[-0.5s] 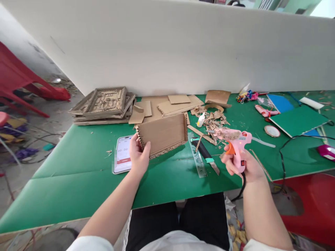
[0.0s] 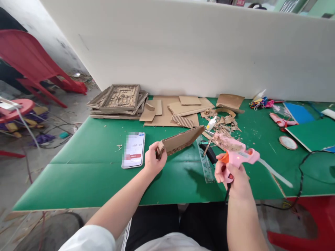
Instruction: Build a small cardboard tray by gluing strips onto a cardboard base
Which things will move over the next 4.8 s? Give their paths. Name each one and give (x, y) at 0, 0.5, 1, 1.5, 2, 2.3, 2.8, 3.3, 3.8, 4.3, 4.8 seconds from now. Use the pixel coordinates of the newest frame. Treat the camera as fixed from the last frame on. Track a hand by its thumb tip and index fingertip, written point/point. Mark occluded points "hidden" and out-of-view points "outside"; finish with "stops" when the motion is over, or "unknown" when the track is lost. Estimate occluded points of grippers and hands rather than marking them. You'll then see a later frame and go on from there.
cardboard tray base with corrugated rim: (181, 141) (184, 142) (185, 141) (184, 142) (183, 137) (180, 134) (179, 133) (179, 134) stops
pink hot glue gun: (234, 153) (208, 164) (206, 165) (202, 170) (200, 173) (199, 174) (197, 176) (193, 176) (194, 174) (189, 179) (185, 178)
left hand: (165, 150)/(161, 144) (171, 150)/(171, 146) (171, 151)/(170, 142) (171, 150)/(173, 145) (169, 151)/(173, 146) (165, 148)/(168, 143) (166, 148)/(170, 141) (166, 149)/(170, 142) stops
right hand: (225, 162)/(217, 157) (198, 172)/(194, 167) (194, 172)/(194, 172) (191, 176)/(192, 179) (190, 180)/(191, 184) (189, 182)/(189, 184) (189, 184)/(187, 182) (185, 185)/(183, 183) (185, 182)/(186, 184) (184, 180)/(183, 180) (191, 176)/(186, 168)

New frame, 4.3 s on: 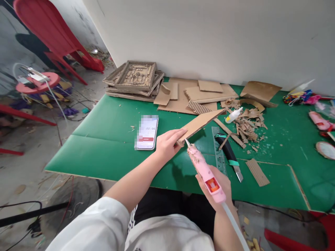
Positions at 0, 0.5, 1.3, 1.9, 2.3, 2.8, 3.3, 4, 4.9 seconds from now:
pink hot glue gun: (206, 174) (200, 172) (222, 175) (214, 175) (214, 175) (216, 173) (217, 173) (221, 174) (228, 172)
right hand: (199, 173)/(197, 173) (206, 170)/(201, 161) (204, 181)/(204, 177) (201, 181)/(200, 173) (202, 180)/(201, 178) (203, 179)/(202, 180) (203, 179)/(203, 181) (208, 181)/(208, 184) (213, 178)/(216, 182)

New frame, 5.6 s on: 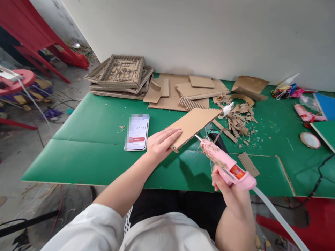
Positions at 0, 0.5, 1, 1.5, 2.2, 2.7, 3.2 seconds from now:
pink hot glue gun: (227, 165) (223, 166) (222, 169) (214, 176) (220, 172) (227, 165) (232, 163)
right hand: (210, 172)/(215, 175) (210, 173)/(214, 178) (209, 175)/(212, 181) (204, 182)/(205, 188) (207, 178)/(211, 185) (211, 173)/(216, 176) (214, 170)/(217, 171)

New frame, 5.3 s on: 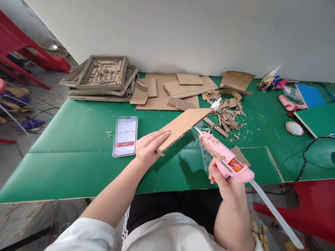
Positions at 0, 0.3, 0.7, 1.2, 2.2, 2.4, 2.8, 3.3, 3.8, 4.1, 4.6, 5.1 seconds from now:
pink hot glue gun: (226, 158) (221, 160) (225, 155) (231, 152) (238, 149) (241, 148) (244, 146) (243, 149) (240, 150) (236, 151) (230, 156) (228, 157)
right hand: (207, 166)/(211, 171) (205, 167)/(209, 168) (209, 163)/(213, 168) (213, 158)/(218, 164) (221, 154)/(224, 161) (223, 153)/(227, 161) (226, 152)/(229, 157) (224, 153)/(227, 159) (222, 155)/(227, 163) (218, 158)/(223, 165) (214, 162)/(218, 167) (213, 164)/(216, 170)

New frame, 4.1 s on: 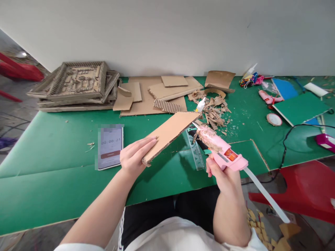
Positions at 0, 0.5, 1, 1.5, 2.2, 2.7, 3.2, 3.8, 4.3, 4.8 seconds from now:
pink hot glue gun: (221, 149) (216, 153) (214, 156) (216, 155) (219, 152) (219, 152) (217, 154) (215, 159) (214, 157) (219, 152)
right hand: (205, 157)/(211, 164) (201, 162)/(206, 166) (200, 165)/(204, 169) (200, 164)/(204, 168) (203, 160)/(207, 166) (203, 159)/(209, 166) (202, 163)/(206, 168) (200, 167)/(204, 175) (199, 165)/(201, 170) (203, 160)/(208, 166)

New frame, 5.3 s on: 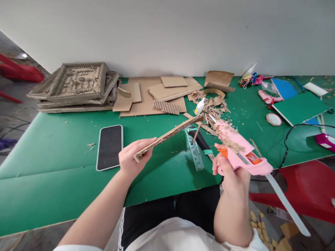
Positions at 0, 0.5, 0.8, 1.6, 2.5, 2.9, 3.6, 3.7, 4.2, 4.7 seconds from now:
cardboard tray base with corrugated rim: (169, 136) (168, 135) (155, 126) (151, 122) (132, 112) (141, 115) (143, 118) (146, 119) (154, 124) (153, 129)
pink hot glue gun: (239, 149) (239, 148) (241, 133) (258, 133) (252, 136) (253, 138) stops
long corrugated cardboard strip: (203, 125) (203, 125) (203, 125) (203, 125) (203, 125) (203, 125) (197, 107) (202, 97) (182, 85) hidden
left hand: (151, 146)/(155, 141) (148, 142)/(145, 143) (139, 132)/(136, 129) (136, 131)/(130, 126) (116, 126)/(109, 124) (123, 128)/(117, 123) (127, 129)/(122, 125) (130, 129)/(126, 127) (139, 132)/(137, 130) (136, 132)/(138, 129)
right hand: (218, 154)/(216, 147) (218, 155)/(218, 145) (236, 143)/(244, 132) (254, 139)/(253, 143) (254, 142)/(254, 141) (225, 129)/(223, 126) (197, 106)/(201, 105) (203, 97)/(206, 96) (198, 83)/(189, 84) (158, 107)/(145, 103)

